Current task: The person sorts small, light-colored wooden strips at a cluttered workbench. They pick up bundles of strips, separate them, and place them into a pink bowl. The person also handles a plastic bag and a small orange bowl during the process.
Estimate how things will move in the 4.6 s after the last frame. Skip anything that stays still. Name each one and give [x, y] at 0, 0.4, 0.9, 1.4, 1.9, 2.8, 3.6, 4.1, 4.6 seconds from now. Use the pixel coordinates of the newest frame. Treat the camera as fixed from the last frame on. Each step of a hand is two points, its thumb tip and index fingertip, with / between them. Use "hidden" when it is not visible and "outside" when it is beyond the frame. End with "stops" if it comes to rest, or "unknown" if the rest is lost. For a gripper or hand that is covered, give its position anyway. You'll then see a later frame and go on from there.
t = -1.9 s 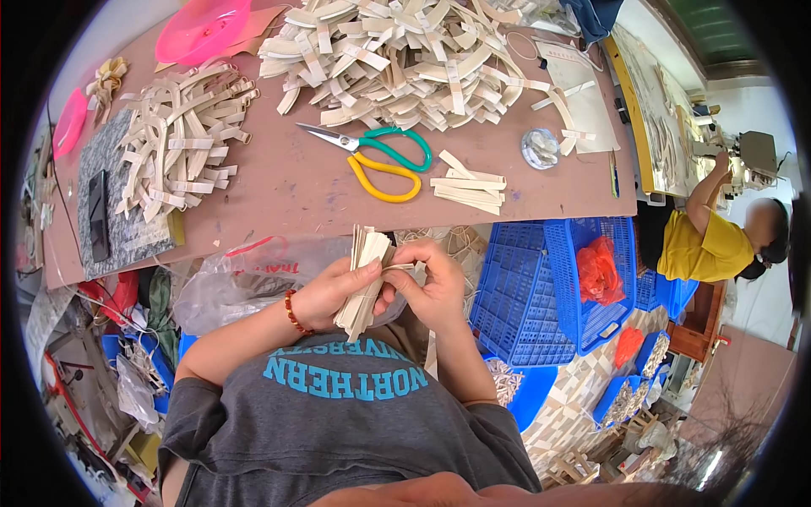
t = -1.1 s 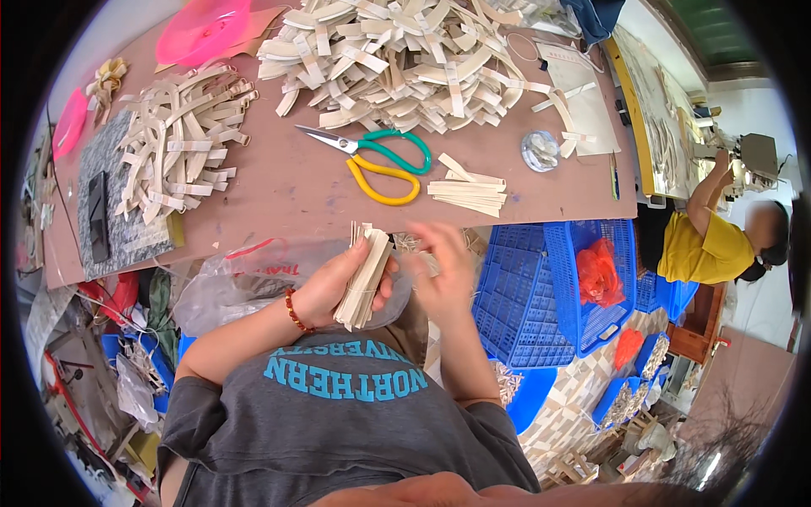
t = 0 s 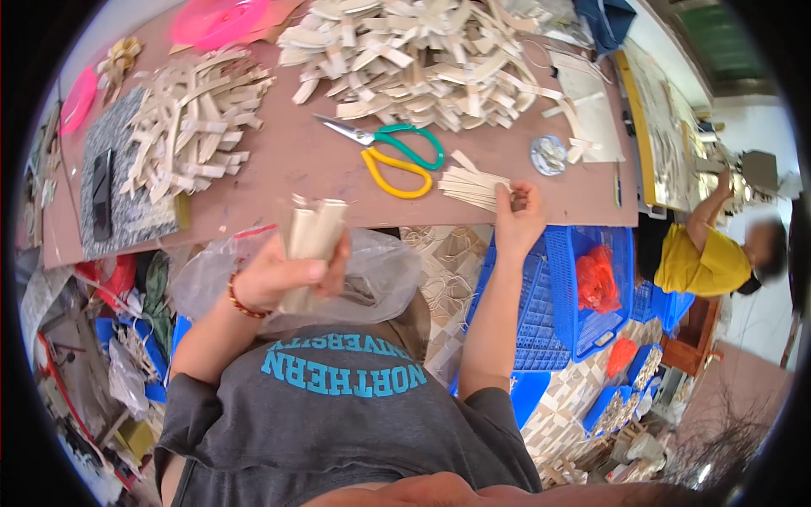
thick bundle of cream strips: [310, 247] [293, 308] [276, 289] [282, 288] [282, 288] hidden hidden hidden hidden
clear plastic bag with red print: [348, 276] [288, 274] [262, 297] [274, 284] [267, 293] [264, 303] [221, 295] [149, 260] [138, 259]
small wad of clear plastic: hidden hidden hidden hidden [460, 169] [482, 150] stops
left hand: [323, 273]/[341, 253] [285, 337]/[300, 295] [257, 341]/[252, 309] [261, 349]/[257, 344] [201, 323]/[182, 310] [224, 388]/[201, 324] [260, 315]/[263, 279] [158, 304]/[157, 270] [171, 321]/[171, 285]
right hand: [500, 189]/[513, 187] [380, 283]/[376, 264] [369, 317]/[351, 296] [323, 280]/[321, 264] [476, 170]/[486, 163] [287, 340]/[271, 311] [189, 326]/[152, 299] [133, 212]/[123, 206] [125, 244]/[119, 216]

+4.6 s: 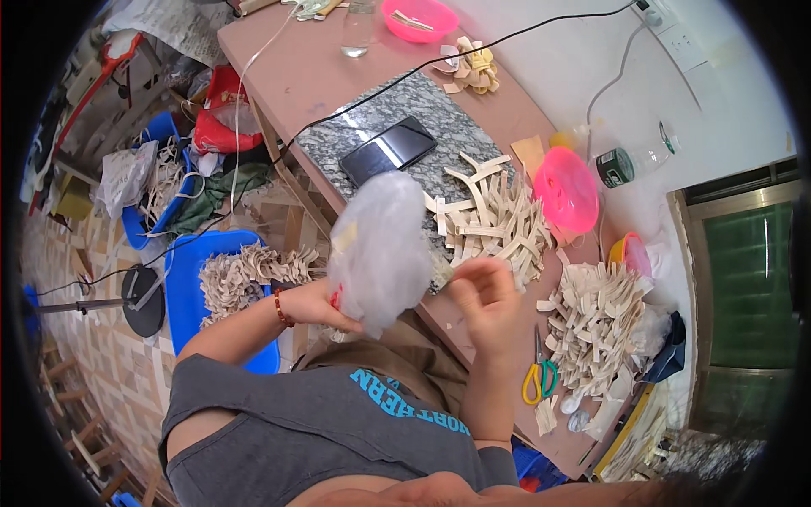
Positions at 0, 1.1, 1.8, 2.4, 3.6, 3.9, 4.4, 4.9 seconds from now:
clear plastic bag with red print: [378, 251] [398, 333] [369, 293] [389, 368] [375, 385] [372, 378] [362, 382] [332, 348]
left hand: [362, 332]/[378, 303] [353, 367]/[378, 352] [352, 358]/[360, 337] [366, 408]/[385, 388] [344, 366]/[348, 359] [341, 383]/[345, 370] [346, 367]/[347, 370] [321, 307]/[323, 315]
right hand: [449, 284]/[467, 263] [455, 330]/[481, 324] [403, 251]/[388, 247] [391, 383]/[397, 394] [352, 391]/[353, 356] [355, 386]/[360, 364] [344, 378]/[351, 348] [331, 372]/[329, 331]

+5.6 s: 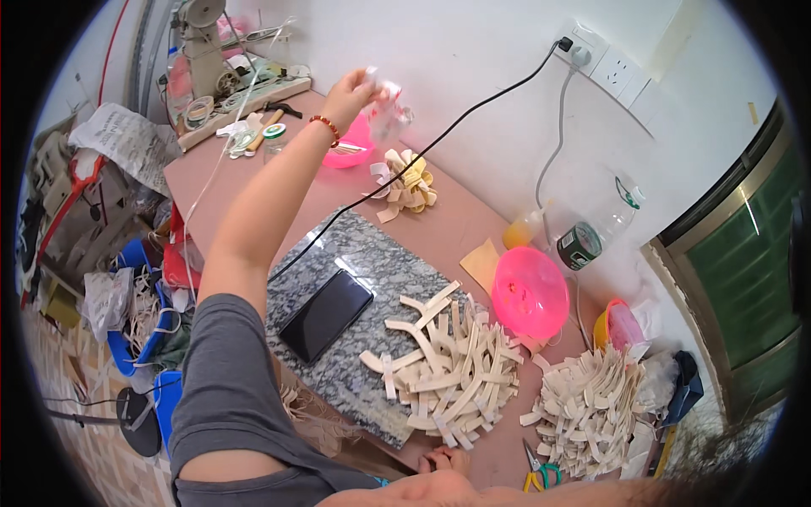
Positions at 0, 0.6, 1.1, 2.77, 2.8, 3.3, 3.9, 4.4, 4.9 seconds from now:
clear plastic bag with red print: [387, 112] [433, 145] stops
pink bowl holding strips: [348, 146] [334, 140] [338, 139] [329, 133] stops
empty pink bowl: [530, 294] [530, 294] [530, 294] [530, 294] [530, 294] [507, 267] stops
left hand: [373, 77]/[377, 79] [333, 164]/[334, 152] [328, 143]/[337, 130] [449, 192]/[474, 188] [468, 230]/[497, 232] [463, 273]/[465, 276] [563, 301]/[587, 302] [581, 322]/[584, 322] [582, 332]/[583, 331]
right hand: [421, 461]/[427, 456] [423, 443]/[429, 438] [425, 441]/[432, 435] [416, 460]/[424, 459] [415, 460]/[423, 459] [491, 489]/[502, 490] [634, 451]/[640, 452] [634, 408]/[637, 407] [619, 341]/[639, 321]

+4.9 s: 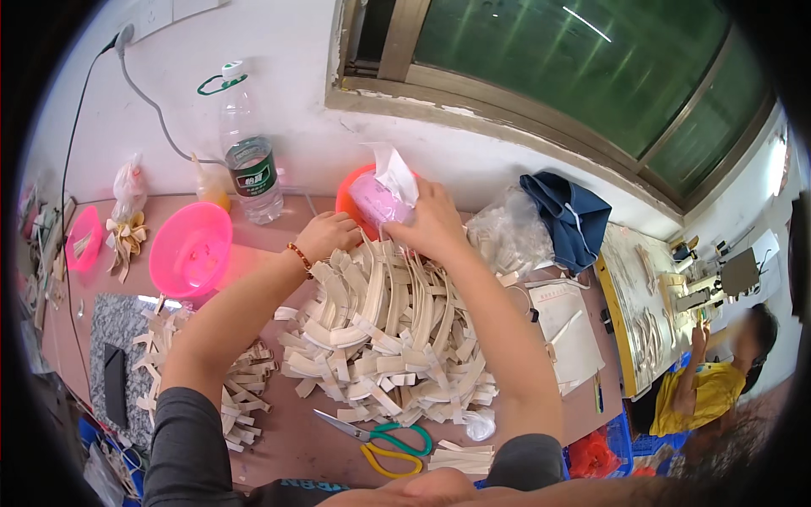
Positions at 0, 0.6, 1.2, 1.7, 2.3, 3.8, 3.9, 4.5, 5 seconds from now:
orange bowl: [370, 200] [372, 187] [345, 213] stops
pink tissue pack: [383, 200] [447, 159] [424, 177] [424, 172] [360, 199] stops
bunch of orange template pieces: hidden [371, 195] [355, 208] [360, 196] [304, 172] [321, 458] [320, 459] [254, 400] [365, 153]
narrow orange strip: hidden hidden hidden hidden hidden hidden hidden [395, 459] [391, 488]
left hand: [352, 242]/[353, 239] [344, 245]/[351, 235] [315, 239]/[322, 233] [346, 199]/[344, 196] [308, 184]/[315, 175] [320, 466]/[341, 469] [322, 468]/[344, 470] [260, 382]/[281, 389] [350, 166]/[354, 153]
right hand: [395, 224]/[413, 182] [449, 197]/[462, 154] [435, 215]/[449, 169] [433, 206]/[450, 156] [376, 214]/[383, 168] [357, 449]/[360, 452] [366, 450]/[368, 456] [440, 447]/[435, 454] [414, 480]/[416, 482]

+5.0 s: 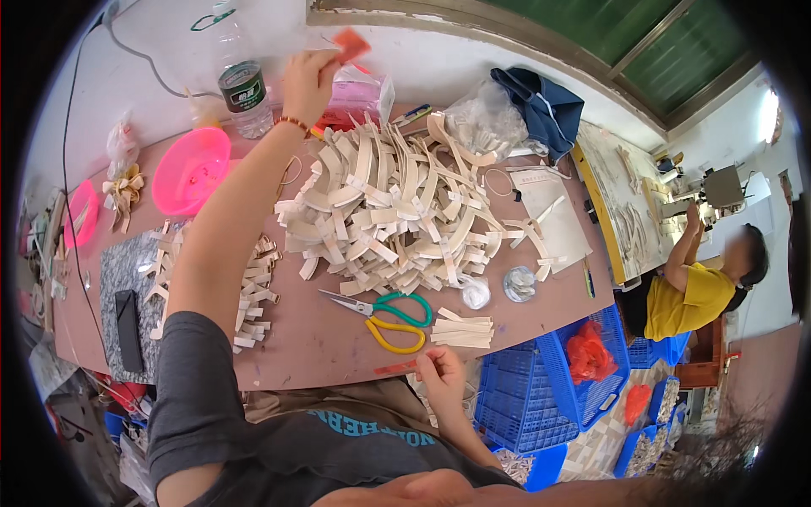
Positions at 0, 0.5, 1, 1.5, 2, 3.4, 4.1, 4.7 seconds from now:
small stack of cream strips: [463, 331] [463, 331] [463, 331] [463, 331] [455, 315] [326, 332] [257, 362] [257, 362]
bunch of orange template pieces: [347, 51] [362, 105] [359, 115] hidden hidden hidden hidden hidden
narrow orange strip: [398, 368] [380, 363] [361, 359] [342, 355] [325, 351] hidden [346, 352] hidden
pile of branched cream straps: [234, 285] [234, 285] [234, 285] [234, 285] [234, 285] [234, 285] [234, 285] [193, 267]
left hand: [334, 66]/[337, 56] [333, 110]/[340, 104] [278, 91]/[293, 68] [361, 390]/[365, 385] [319, 377]/[316, 370] [332, 336]/[318, 327] [287, 365]/[284, 352] [188, 320]/[183, 295]
right hand: [419, 356]/[421, 359] [405, 351]/[408, 351] [399, 368]/[403, 363] [454, 347]/[472, 323] [466, 330]/[470, 313] [326, 374]/[331, 368] [319, 346]/[321, 332] [225, 295]/[207, 245]

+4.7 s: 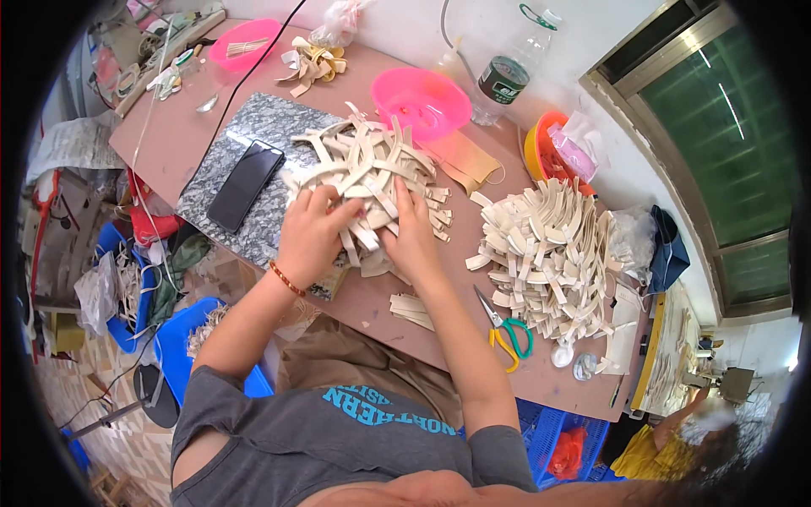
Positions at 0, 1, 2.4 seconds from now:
narrow orange strip: hidden [430, 263] [443, 284]
left hand: [337, 225]/[359, 203] [366, 253]/[371, 238] [244, 83]/[252, 76]
right hand: [382, 229]/[403, 178] [441, 265]/[446, 265] [479, 293]/[487, 288]

